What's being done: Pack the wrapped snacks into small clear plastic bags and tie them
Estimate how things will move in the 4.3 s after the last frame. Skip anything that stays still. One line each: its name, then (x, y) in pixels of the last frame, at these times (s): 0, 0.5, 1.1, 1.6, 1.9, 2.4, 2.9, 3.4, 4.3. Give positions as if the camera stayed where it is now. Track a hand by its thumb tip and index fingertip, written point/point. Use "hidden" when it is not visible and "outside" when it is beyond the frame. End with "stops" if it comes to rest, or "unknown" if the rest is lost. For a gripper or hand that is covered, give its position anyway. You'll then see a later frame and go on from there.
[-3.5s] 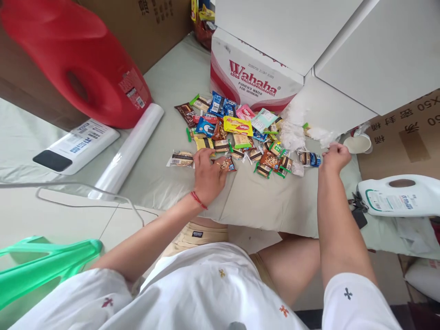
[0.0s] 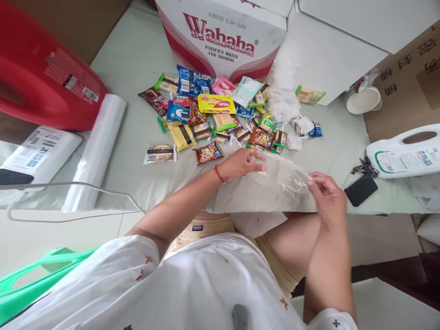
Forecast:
brown snack packet: (261, 138) (261, 138) (261, 138) (261, 138) (261, 138) (262, 138) (283, 144) (267, 177) (270, 178)
clear plastic sheet: (282, 179) (274, 197) (266, 185) (260, 188) (276, 192) (266, 192) stops
left hand: (268, 169)/(261, 164) (248, 150)/(244, 155) (245, 181)/(248, 175) (238, 177)/(243, 163) (226, 171)/(230, 161) (247, 180)/(253, 170) (246, 181)/(250, 166) (246, 184)/(251, 168) (244, 172)/(245, 159)
right hand: (306, 182)/(307, 184) (325, 213)/(324, 214) (288, 155)/(291, 151) (284, 193)/(290, 181) (308, 182)/(314, 175) (265, 146)/(267, 136) (292, 152)/(292, 144) (255, 157)/(252, 151) (276, 186)/(265, 169)

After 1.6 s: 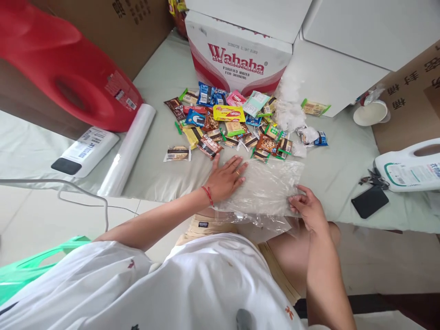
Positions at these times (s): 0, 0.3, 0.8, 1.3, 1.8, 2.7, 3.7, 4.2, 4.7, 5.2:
brown snack packet: (209, 147) (209, 147) (209, 147) (209, 147) (209, 147) hidden (280, 179) (278, 180) (280, 176) (276, 175)
brown snack packet: (267, 145) (267, 145) (269, 144) (287, 149) (271, 180) (274, 181) (275, 188) (275, 192) (275, 187) (270, 184)
clear plastic sheet: (265, 191) (280, 196) (270, 196) (270, 196) (270, 196) (270, 196) (270, 196) (270, 196) (270, 198) (273, 191)
left hand: (244, 179)/(249, 166) (234, 172)/(238, 163) (252, 182)/(259, 173) (252, 183)/(256, 169) (251, 185)/(257, 171) (249, 174)/(252, 162) (277, 178)/(273, 178) (272, 192)/(272, 183) (276, 180)/(272, 181) (278, 165)/(275, 166)
right hand: (287, 197)/(294, 187) (312, 188)/(319, 182) (271, 152)/(274, 143) (295, 157)/(296, 150) (260, 159)/(258, 154) (279, 189)/(270, 173) (284, 193)/(277, 182) (292, 183)/(285, 180) (284, 188)/(289, 183) (276, 186)/(281, 183)

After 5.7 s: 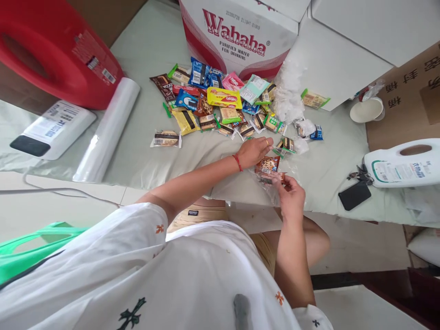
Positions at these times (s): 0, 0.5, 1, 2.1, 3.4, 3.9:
clear plastic sheet: (269, 176) (271, 173) (276, 173) (274, 174) (265, 167) (263, 165)
left hand: (272, 147)/(270, 149) (268, 143)/(267, 148) (274, 163)/(271, 163) (265, 165)/(269, 169) (249, 156)/(246, 159) (241, 151)/(258, 144)
right hand: (275, 177)/(277, 174) (271, 158)/(273, 159) (280, 163)/(290, 156) (280, 172)/(271, 170) (272, 158)/(268, 158) (271, 159)/(268, 160)

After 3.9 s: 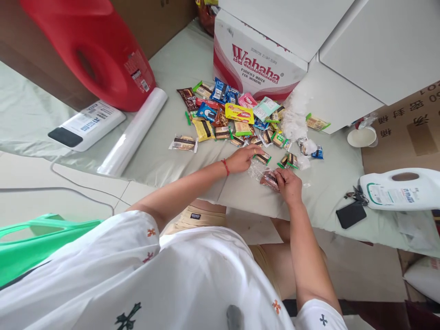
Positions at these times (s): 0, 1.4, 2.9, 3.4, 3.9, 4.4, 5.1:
brown snack packet: (270, 179) (269, 178) hidden (277, 182) (283, 188) hidden hidden
brown snack packet: (269, 182) (269, 183) hidden (276, 186) (283, 191) hidden hidden
clear plastic sheet: (267, 177) (267, 179) (292, 185) (282, 184) (285, 189) (279, 179) (272, 172)
left hand: (249, 161)/(265, 157) (246, 160)/(242, 148) (271, 171)/(274, 176) (274, 184)/(274, 183) (274, 189)/(275, 189) (268, 171)/(269, 166) (268, 167)/(271, 162)
right hand: (277, 172)/(273, 172) (275, 170)/(272, 171) (270, 185)/(263, 178) (291, 183)/(297, 180) (291, 180)/(291, 184) (265, 189)/(264, 175) (272, 183)/(267, 171)

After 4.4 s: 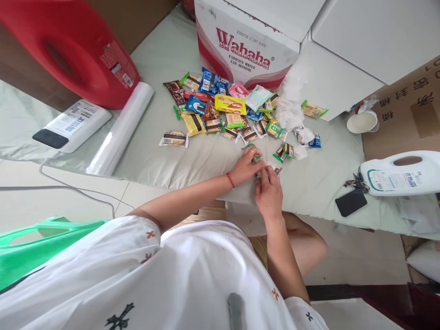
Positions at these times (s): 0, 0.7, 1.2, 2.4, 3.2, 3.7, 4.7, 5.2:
brown snack packet: hidden hidden (271, 169) (269, 169) (318, 179) hidden hidden hidden
brown snack packet: hidden hidden (269, 173) (266, 173) (316, 181) hidden hidden hidden
clear plastic sheet: (274, 171) (267, 164) (271, 170) (269, 170) (316, 179) hidden hidden hidden
clear plastic sheet: hidden hidden hidden (303, 134) (303, 134) (303, 134) (311, 137) (266, 162)
left hand: (263, 162)/(264, 158) (263, 159)/(266, 153) (269, 171)/(274, 157) (270, 161)/(270, 166) (233, 159)/(234, 159) (181, 159)/(182, 157) (195, 162)/(198, 163) (263, 163)/(257, 163)
right hand: (260, 181)/(259, 167) (268, 175)/(262, 163) (274, 170)/(274, 161) (269, 175)/(270, 168) (318, 176)/(324, 184) (350, 129)/(356, 133) (304, 143)/(308, 146) (273, 168)/(276, 168)

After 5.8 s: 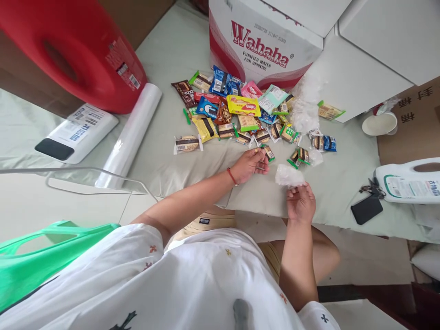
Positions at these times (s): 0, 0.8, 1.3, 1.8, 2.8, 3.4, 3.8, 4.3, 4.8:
clear plastic sheet: (289, 176) (277, 177) (284, 169) (275, 174) (290, 167) (279, 157) (292, 164) (281, 168) (275, 169)
left hand: (271, 150)/(265, 160) (280, 169)/(271, 175) (282, 165)/(272, 168) (281, 179)/(271, 177) (278, 173)/(276, 172) (263, 146)/(258, 151) (270, 154)/(269, 157) (266, 151)/(265, 154) (264, 145)/(260, 149)
right hand: (298, 182)/(298, 183) (278, 187)/(282, 174) (289, 178)/(292, 178) (283, 175)/(285, 171) (308, 174)/(306, 178) (309, 179)/(304, 182) (319, 170)/(295, 167) (301, 172)/(303, 171) (293, 184)/(295, 185)

